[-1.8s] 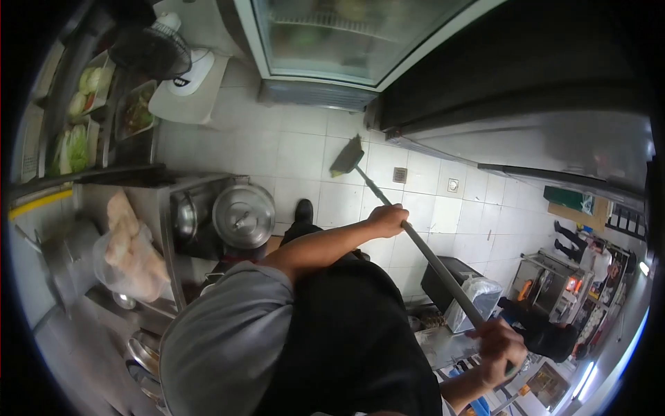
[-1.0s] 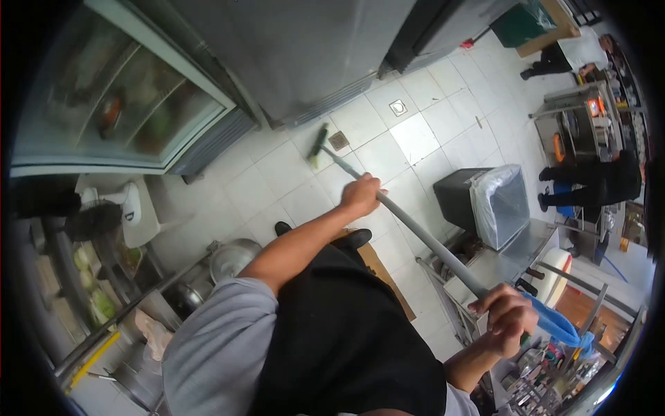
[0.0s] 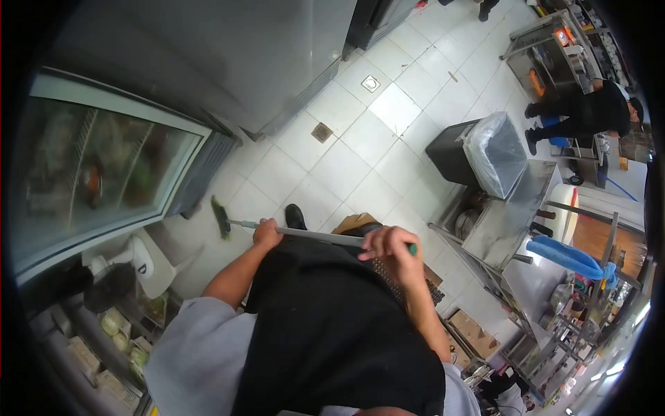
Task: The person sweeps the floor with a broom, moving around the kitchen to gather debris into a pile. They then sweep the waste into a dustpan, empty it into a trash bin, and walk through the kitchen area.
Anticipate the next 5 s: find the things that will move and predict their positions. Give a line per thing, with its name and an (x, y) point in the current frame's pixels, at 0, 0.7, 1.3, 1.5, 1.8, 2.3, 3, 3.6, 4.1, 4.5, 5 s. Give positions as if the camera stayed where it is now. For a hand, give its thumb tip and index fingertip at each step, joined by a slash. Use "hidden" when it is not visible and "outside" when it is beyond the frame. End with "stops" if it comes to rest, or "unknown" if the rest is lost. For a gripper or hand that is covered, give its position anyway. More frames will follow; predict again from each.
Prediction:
green broom with gray handle: (301, 233) (475, 230) (462, 241) (491, 227) (503, 237) (502, 157) (449, 139) (499, 184) (491, 315) (475, 326) (527, 288)
left hand: (289, 227)/(281, 227) (436, 210)/(431, 203) (417, 229)/(414, 225) (452, 206)/(448, 201) (458, 229)/(456, 221) (469, 163)/(464, 160) (396, 154)/(398, 150) (448, 177)/(440, 172) (451, 291)/(451, 288) (444, 299)/(445, 297) (465, 197)/(462, 195)
right hand: (405, 235)/(395, 253) (575, 323)/(554, 322) (551, 274)/(540, 284) (573, 296)/(558, 299) (594, 303)/(582, 305) (592, 201)/(584, 212) (560, 135)/(553, 154) (604, 235)/(586, 244) (534, 407)/(519, 400) (515, 380)/(500, 378) (535, 373)/(528, 363)

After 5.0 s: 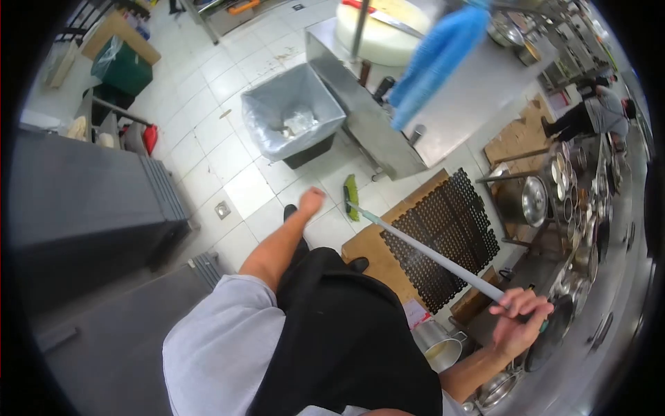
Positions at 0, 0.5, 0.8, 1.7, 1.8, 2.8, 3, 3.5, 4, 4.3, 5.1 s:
green broom with gray handle: (416, 244) (379, 169) (384, 172) (475, 289) (482, 297) (325, 149) (271, 120) (264, 144) (221, 133) (214, 110) (204, 103)
dark gray trash bin with clear liner: (293, 116) (295, 117) (294, 117) (315, 214) (324, 229) (328, 225) stops
left hand: (321, 193)/(319, 193) (268, 136)/(262, 141) (266, 139)/(263, 139) (294, 252)/(292, 250) (297, 263)/(294, 261) (347, 172)/(343, 170) (305, 142)/(299, 144) (315, 167)/(312, 163) (278, 146)/(275, 144) (261, 126)/(259, 125) (245, 124)/(245, 124)
right hand: (551, 305)/(522, 310) (520, 213)/(480, 234) (521, 218)/(481, 239) (564, 353)/(543, 348) (560, 356)/(538, 349) (337, 81)/(317, 124) (223, 59)/(234, 105) (127, 134)/(159, 156) (96, 167)/(126, 175) (124, 100)/(144, 113) (115, 94)/(131, 113)

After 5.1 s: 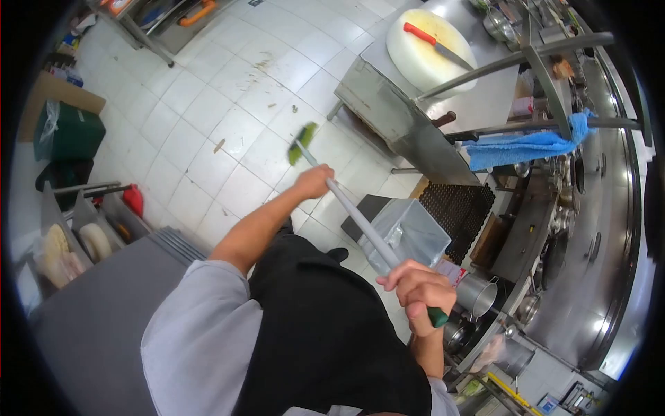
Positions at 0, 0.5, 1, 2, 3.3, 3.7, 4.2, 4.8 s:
green broom with gray handle: (345, 202) (409, 234) (355, 195) (338, 221) (409, 213) (349, 262) (358, 195) (270, 218)
left hand: (338, 186)/(332, 184) (399, 222)/(398, 217) (357, 178)/(350, 176) (338, 201)/(331, 198) (379, 205)/(369, 206) (334, 258)/(328, 261) (343, 176)/(334, 177) (264, 218)/(260, 219)
right hand: (412, 314)/(413, 307) (418, 317)/(437, 313) (344, 282)/(375, 269) (399, 377)/(404, 355) (586, 242)/(561, 232) (400, 246)/(406, 250) (520, 244)/(517, 227) (284, 213)/(308, 228)

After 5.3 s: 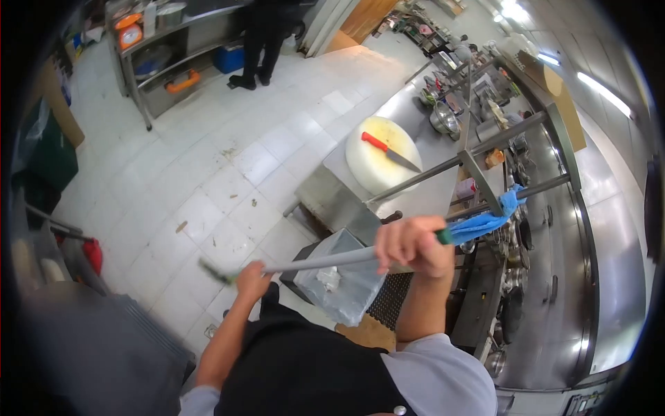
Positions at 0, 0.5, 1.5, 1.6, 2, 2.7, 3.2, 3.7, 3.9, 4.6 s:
green broom with gray handle: (293, 265) (239, 277) (203, 290) (220, 271) (196, 267) (98, 219) (114, 206) (68, 161) (66, 178) (117, 139)
left hand: (268, 272)/(260, 271) (217, 286)/(213, 282) (197, 275)/(193, 271) (211, 262)/(208, 256) (203, 265)/(198, 267) (136, 222)/(135, 228) (145, 214)/(142, 220) (90, 178)/(88, 179) (83, 190)/(79, 190) (152, 167)/(150, 169)
right hand: (410, 234)/(406, 257) (284, 254)/(285, 268) (223, 310)/(241, 313) (235, 307)/(248, 309) (293, 230)/(274, 253) (40, 128)/(60, 169) (58, 173)/(72, 181) (50, 121)/(55, 130) (48, 160)/(51, 160) (58, 82)/(73, 92)

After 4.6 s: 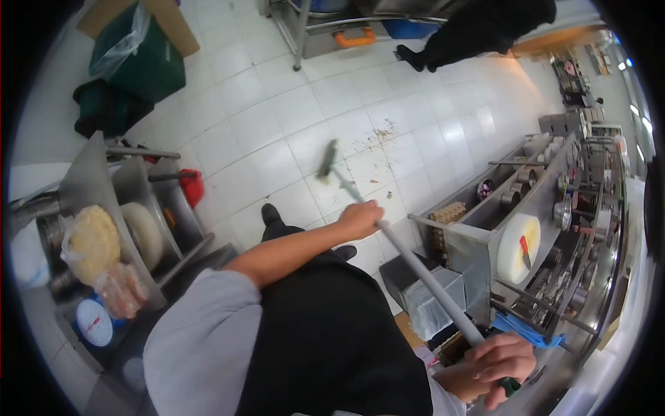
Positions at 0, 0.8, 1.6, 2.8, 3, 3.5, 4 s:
green broom with gray handle: (395, 240) (482, 263) (468, 243) (458, 289) (465, 275) (480, 203) (503, 193)
left hand: (381, 224)/(374, 220) (445, 237)/(437, 235) (436, 224)/(428, 225) (420, 267)/(421, 265) (427, 249)/(429, 248) (440, 192)/(441, 191) (467, 208)/(464, 202)
right hand: (494, 387)/(487, 365) (558, 326)/(543, 324) (541, 310)/(536, 306) (516, 347)/(501, 346) (526, 329)/(510, 329) (559, 243)/(537, 250) (613, 241)/(591, 248)

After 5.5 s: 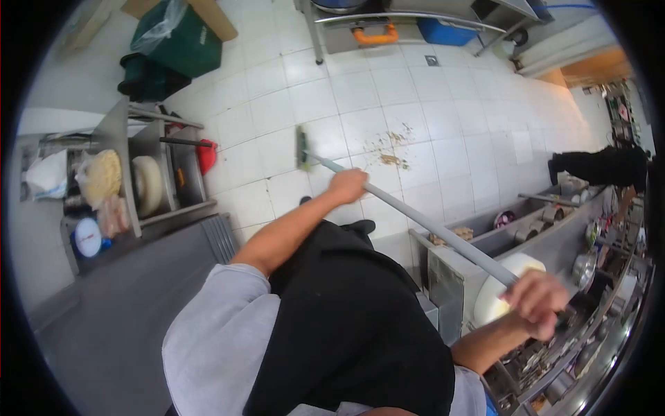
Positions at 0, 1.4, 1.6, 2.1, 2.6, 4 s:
green broom with gray handle: (391, 200) (353, 116) (425, 163) (461, 124) (441, 159) (449, 193)
left hand: (363, 186)/(359, 183) (350, 121)/(344, 117) (410, 166)/(402, 162) (437, 120)/(433, 112) (422, 171)/(422, 164) (445, 207)/(446, 198)
right hand: (543, 312)/(531, 312) (373, 141)/(380, 151) (481, 206)/(480, 223) (515, 176)/(511, 187) (488, 198)/(474, 211) (435, 193)/(417, 215)

